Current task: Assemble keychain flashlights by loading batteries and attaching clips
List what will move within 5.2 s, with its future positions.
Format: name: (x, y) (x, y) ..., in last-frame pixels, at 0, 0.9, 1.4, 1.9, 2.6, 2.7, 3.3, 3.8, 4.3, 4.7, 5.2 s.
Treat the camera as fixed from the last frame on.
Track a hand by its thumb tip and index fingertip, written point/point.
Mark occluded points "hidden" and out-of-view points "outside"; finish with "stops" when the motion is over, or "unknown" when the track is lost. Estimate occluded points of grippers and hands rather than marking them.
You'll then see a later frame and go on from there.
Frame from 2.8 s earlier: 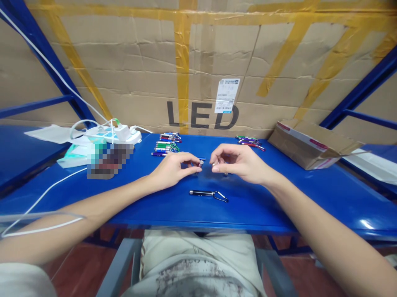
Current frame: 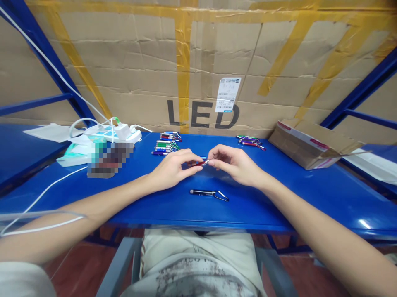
right hand: (208, 162)/(210, 162) (204, 165)/(207, 168) (203, 163)/(205, 166) (204, 162)/(209, 164) (201, 165)/(207, 168) (200, 164)/(206, 168) (201, 159)/(207, 162) (204, 162)/(206, 167) (216, 151)/(216, 156) (226, 170)/(230, 169) (228, 175)/(232, 173)

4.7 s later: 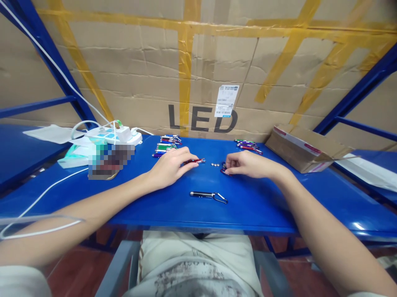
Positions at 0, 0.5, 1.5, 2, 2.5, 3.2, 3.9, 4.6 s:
red flashlight body: (195, 162) (195, 164) (199, 167) (198, 166) (196, 164) (193, 160) (196, 164) (202, 179)
red carabiner clip with end cap: (224, 170) (225, 173) (208, 163) (206, 162) (207, 161) (208, 160) (214, 165) (218, 181)
left hand: (198, 164)/(199, 161) (199, 166)/(202, 163) (199, 168)/(204, 168) (199, 165)/(198, 170) (200, 165)/(199, 168) (198, 163)/(199, 162) (198, 167)/(201, 163) (201, 180)/(202, 178)
right hand: (225, 173)/(229, 172) (227, 178)/(231, 176) (210, 163)/(207, 160) (207, 166)/(206, 171) (207, 165)/(211, 174) (212, 160)/(206, 159) (217, 166)/(222, 167) (224, 184)/(228, 184)

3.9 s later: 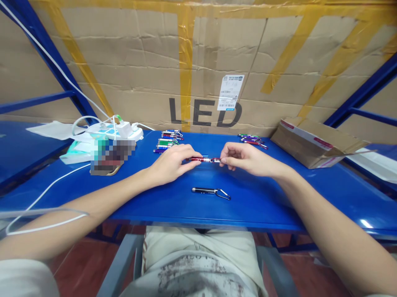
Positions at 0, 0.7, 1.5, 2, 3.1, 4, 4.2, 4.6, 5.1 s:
red flashlight body: (198, 159) (204, 174) (205, 180) stops
red carabiner clip with end cap: (217, 160) (221, 177) (221, 182) (220, 183) (224, 184) stops
left hand: (200, 162)/(204, 158) (203, 176)/(204, 174) (203, 181)/(204, 178) (203, 179)/(204, 180) (197, 162)/(198, 160) (197, 161)/(200, 159) stops
right hand: (220, 162)/(225, 162) (227, 180)/(231, 180) (225, 187)/(230, 180) (220, 187)/(228, 185) (215, 161)/(216, 162) stops

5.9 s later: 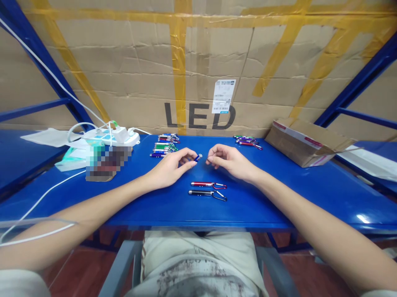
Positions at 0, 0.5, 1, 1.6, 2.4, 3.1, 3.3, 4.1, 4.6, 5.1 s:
silver button battery: (214, 162) (214, 162) (214, 162) (214, 162) (214, 162) (214, 162) (214, 162) (213, 158) (212, 155) (210, 155)
left hand: (197, 163)/(198, 159) (197, 162)/(198, 158) (197, 163)/(198, 159) (201, 168)/(201, 164) (205, 167)/(200, 165) (202, 165)/(200, 162) (200, 164)/(200, 162) stops
right hand: (207, 159)/(210, 159) (208, 156)/(214, 154) (207, 157)/(209, 155) (202, 163)/(206, 159) (198, 164)/(205, 161) (206, 154)/(211, 150) (220, 141)/(221, 144) (214, 165)/(215, 165) (211, 154)/(214, 154) (208, 157)/(211, 154)

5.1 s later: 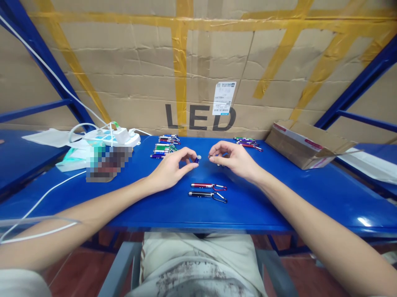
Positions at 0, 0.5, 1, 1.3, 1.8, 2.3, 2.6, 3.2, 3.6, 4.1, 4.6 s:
silver button battery: (210, 157) (209, 157) (205, 161) (204, 162) (204, 162) (202, 161) stops
right hand: (208, 159)/(211, 155) (206, 159)/(210, 156) (199, 164)/(206, 163) (197, 165)/(206, 164) (197, 165)/(205, 164) (213, 147)/(215, 150) (217, 156)/(218, 157) (219, 164)/(218, 165) stops

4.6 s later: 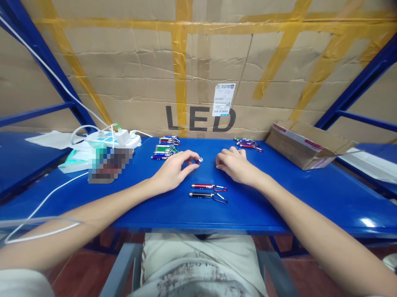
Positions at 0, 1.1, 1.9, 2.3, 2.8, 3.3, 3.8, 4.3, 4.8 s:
silver button battery: hidden hidden hidden hidden hidden (212, 155) (211, 154) (210, 158) (205, 162)
right hand: (218, 164)/(220, 167) (216, 152)/(216, 157) (216, 150)/(217, 155) (217, 148)/(218, 155) (215, 152)/(216, 157) (213, 156)/(213, 157) (210, 156)/(210, 152) (208, 160)/(210, 156) (204, 163)/(208, 161)

